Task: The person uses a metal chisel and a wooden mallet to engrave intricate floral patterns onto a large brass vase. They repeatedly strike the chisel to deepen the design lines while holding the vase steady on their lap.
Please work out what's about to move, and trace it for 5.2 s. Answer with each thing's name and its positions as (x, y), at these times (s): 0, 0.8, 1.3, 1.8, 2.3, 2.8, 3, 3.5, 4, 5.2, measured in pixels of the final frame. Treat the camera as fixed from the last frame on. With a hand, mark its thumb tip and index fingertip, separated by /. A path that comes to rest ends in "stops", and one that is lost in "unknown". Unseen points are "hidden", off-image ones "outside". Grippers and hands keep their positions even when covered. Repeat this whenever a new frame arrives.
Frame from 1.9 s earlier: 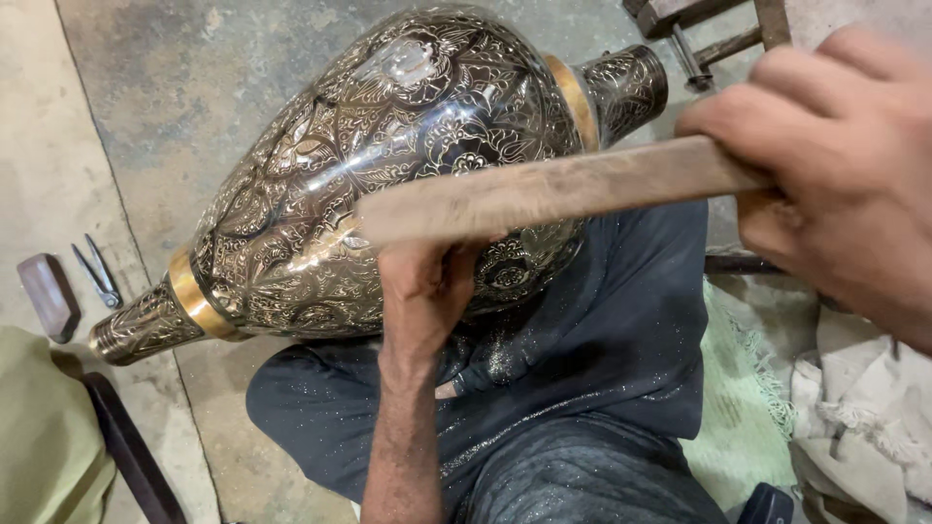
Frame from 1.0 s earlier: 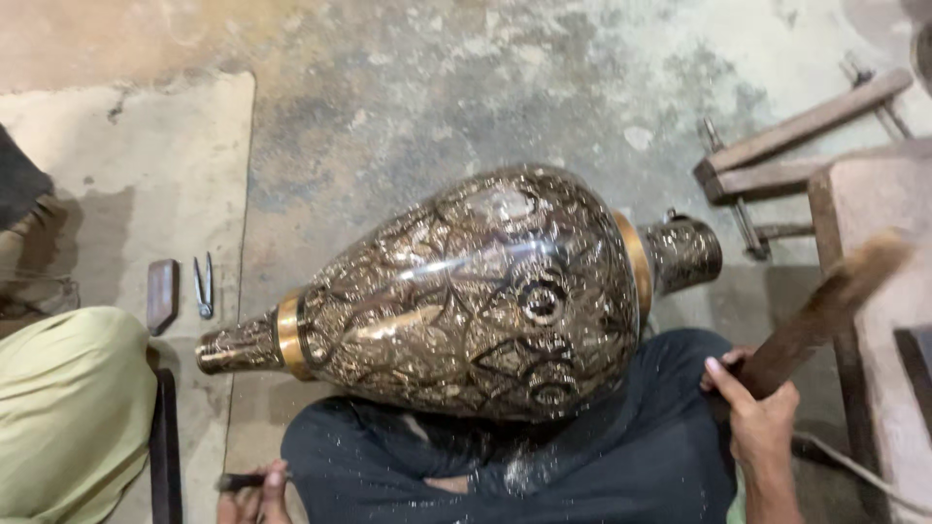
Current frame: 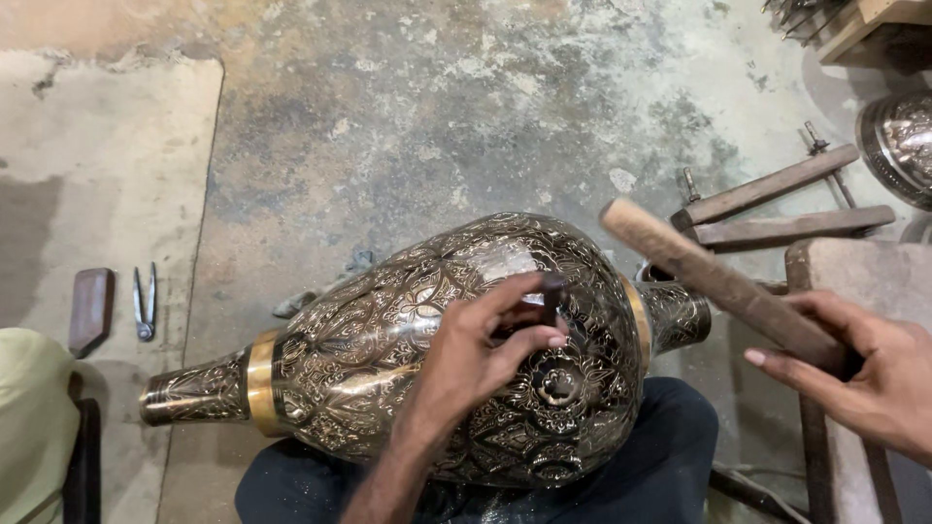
wooden mallet stick: (725, 288) (655, 277) (655, 273) (660, 265) (648, 299) (648, 281) (634, 291) (656, 219) (636, 220) (622, 265)
dark metal chisel: (552, 303) (571, 317) (570, 319) (565, 315) (563, 326) (559, 322) (554, 327) (549, 324) (547, 320) (513, 331)
left hand: (556, 322)/(556, 275) (561, 343)/(563, 315) (566, 345)/(564, 298) (560, 339)/(565, 294) (565, 349)/(562, 318) (557, 340)/(555, 304) (555, 337)/(555, 311) (544, 348)/(547, 317) (532, 332)/(542, 311) (525, 343)/(511, 306)
right hand: (759, 360)/(776, 324) (746, 326)/(734, 283) (749, 326)/(738, 289) (739, 318)/(730, 286) (756, 336)/(735, 306) (739, 315)/(726, 280) (751, 326)/(722, 278) (753, 315)/(718, 264) (738, 287)/(720, 249) (746, 273)/(722, 252)

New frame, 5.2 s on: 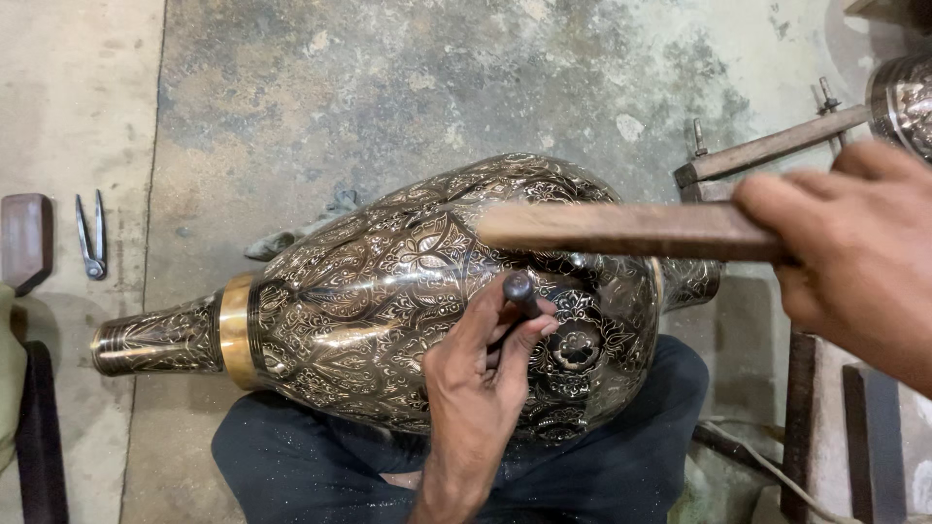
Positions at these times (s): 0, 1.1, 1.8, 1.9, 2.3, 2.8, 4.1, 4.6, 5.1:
wooden mallet stick: (641, 230) (532, 224) (626, 239) (608, 230) (531, 280) (455, 331) (466, 276) (603, 219) (529, 242)
dark metal chisel: (523, 298) (512, 304) (484, 315) (484, 315) hidden hidden (505, 315) (453, 332) (452, 334)
left hand: (534, 312)/(524, 271) (534, 315)/(527, 293) (511, 328)/(479, 286) (510, 325)/(480, 289) (496, 325)/(481, 300) (505, 336)/(485, 334) (516, 322)/(514, 321) (489, 336)/(446, 305) (481, 336)/(454, 305)
right hand: (779, 249)/(756, 225) (737, 285)/(696, 234) (755, 259)/(745, 236) (743, 244)/(738, 229) (703, 266)/(675, 247) (588, 290)/(568, 247) (660, 235)/(641, 194) (741, 254)/(711, 208) (687, 272)/(644, 189)

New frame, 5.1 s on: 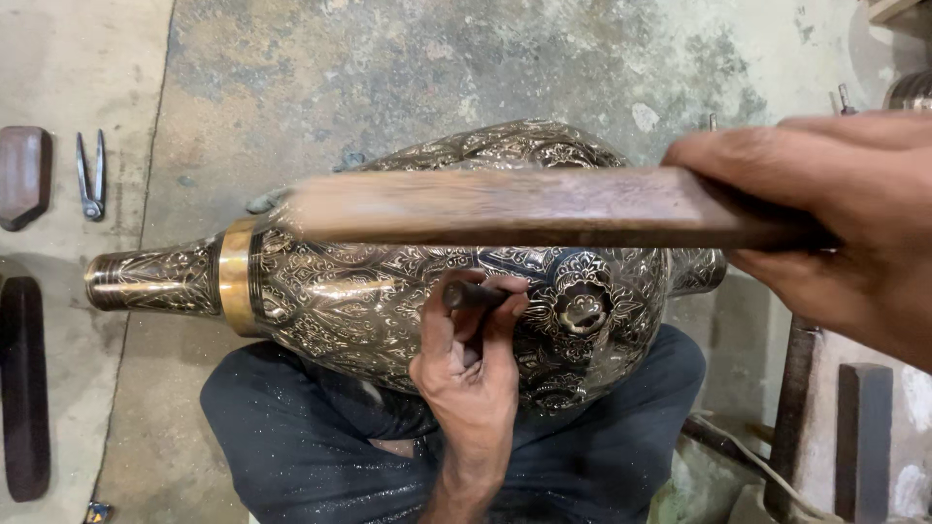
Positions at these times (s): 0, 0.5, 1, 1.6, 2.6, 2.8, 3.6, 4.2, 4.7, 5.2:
wooden mallet stick: (561, 207) (426, 289) (394, 352) (487, 340) (476, 326) (539, 276) (758, 255) (697, 263) (674, 188) (618, 208)
dark metal chisel: (475, 297) hidden hidden hidden hidden hidden (633, 223) (588, 219) (579, 245) (588, 255)
left hand: (504, 301)/(479, 267) (499, 309)/(480, 303) (511, 321)/(490, 302) (514, 331)/(497, 309) (528, 318)/(507, 293) (516, 302)/(506, 306) (632, 264)/(626, 200) (610, 245)/(586, 201) (588, 256)/(581, 225) (586, 260)/(583, 236)
right hand: (720, 242)/(685, 156) (651, 298)/(582, 204) (632, 340)/(560, 260) (604, 345)/(530, 270) (670, 347)/(587, 260) (689, 317)/(632, 230) (761, 339)/(768, 321) (754, 331)/(748, 296) (794, 218)/(806, 213) (788, 224)/(782, 202)

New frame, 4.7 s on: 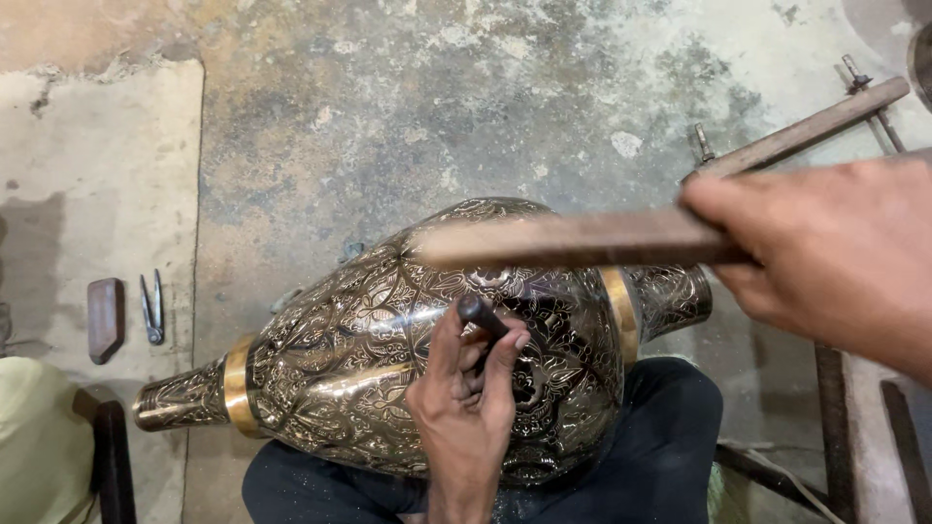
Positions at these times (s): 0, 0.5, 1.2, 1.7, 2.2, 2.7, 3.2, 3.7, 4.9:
wooden mallet stick: (590, 240) (528, 275) (573, 229) (519, 262) (513, 188) (540, 287) (535, 283) (526, 256) (698, 196)
dark metal chisel: (488, 320) (502, 327) (492, 321) (504, 317) (506, 316) (522, 329) (521, 326) (519, 315) (542, 299)
left hand: (498, 330)/(488, 301) (500, 333)/(496, 309) (502, 331)/(494, 299) (497, 334)/(504, 310) (494, 336)/(506, 307) (511, 349)/(522, 324) (515, 336)/(521, 315) (505, 337)/(522, 306) (530, 322)/(536, 280)
right hand: (717, 253)/(735, 243) (702, 265)/(694, 241) (692, 259)/(699, 246) (711, 285)/(694, 262) (679, 281)/(681, 257) (702, 282)/(688, 275) (692, 279)/(681, 269) (687, 278)/(670, 260) (715, 301)/(717, 283)

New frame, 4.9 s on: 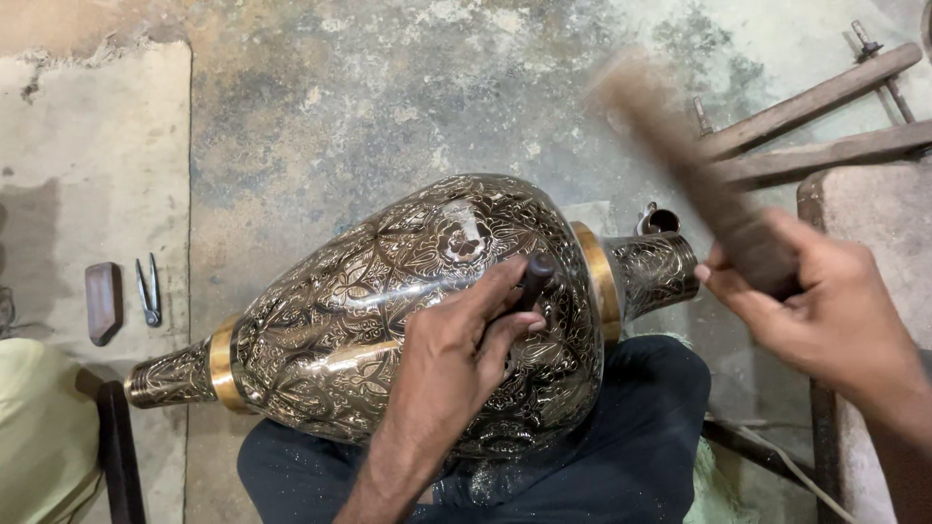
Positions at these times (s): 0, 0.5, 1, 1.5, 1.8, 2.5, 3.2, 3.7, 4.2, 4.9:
wooden mallet stick: (699, 178) (711, 211) (644, 253) (662, 275) (713, 287) (700, 303) (650, 300) (691, 318) (685, 350) (682, 406)
dark metal chisel: (530, 287) (559, 289) (568, 288) (590, 299) (597, 309) (601, 321) (605, 294) (612, 316) (618, 332) (616, 364)
left hand: (518, 311)/(524, 268) (541, 312)/(560, 269) (553, 324)/(569, 279) (573, 327)/(598, 288) (570, 339)/(598, 298) (585, 341)/(613, 301) (589, 326)/(611, 279) (590, 340)/(616, 309) (589, 350)/(624, 313) (586, 383)/(627, 348)
right hand: (715, 288)/(718, 269) (713, 312)/(710, 283) (703, 329)/(707, 294) (688, 344)/(692, 314) (687, 338)/(701, 321) (693, 352)/(707, 330) (675, 381)/(698, 345) (680, 391)/(695, 369) (682, 410)/(694, 390) (665, 434)/(688, 414)

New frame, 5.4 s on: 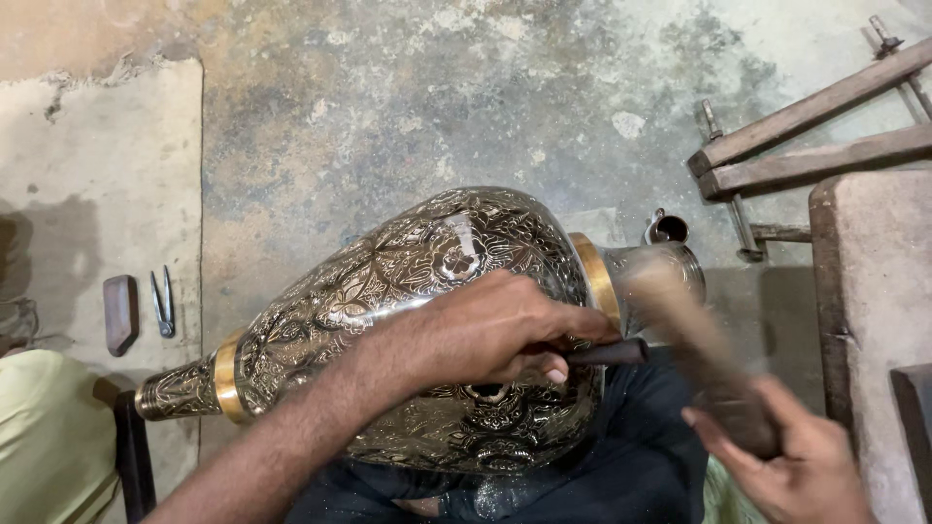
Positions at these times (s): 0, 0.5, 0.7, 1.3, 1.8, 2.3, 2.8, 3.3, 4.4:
wooden mallet stick: (702, 357) (697, 294) (679, 304) (692, 329) (624, 285) (373, 358) (435, 391) (464, 372) (491, 300)
dark metal chisel: (604, 354) (582, 338) (576, 328) (435, 335) (432, 380) hidden hidden hidden (444, 371)
left hand: (580, 379)/(622, 333) (565, 352)/(584, 322) (551, 360)/(564, 322) (462, 363)/(454, 330) (461, 379)/(423, 350) (463, 378)/(448, 373) (466, 377)/(465, 398) (455, 383)/(460, 401) (468, 369)/(462, 360)
right hand: (695, 433)/(709, 403) (711, 394)/(725, 363) (719, 391)/(724, 359) (696, 425)/(722, 382) (767, 340)/(771, 320) (595, 367)/(575, 291) (575, 371)/(574, 327) (615, 373)/(590, 310) (660, 321)/(650, 284)

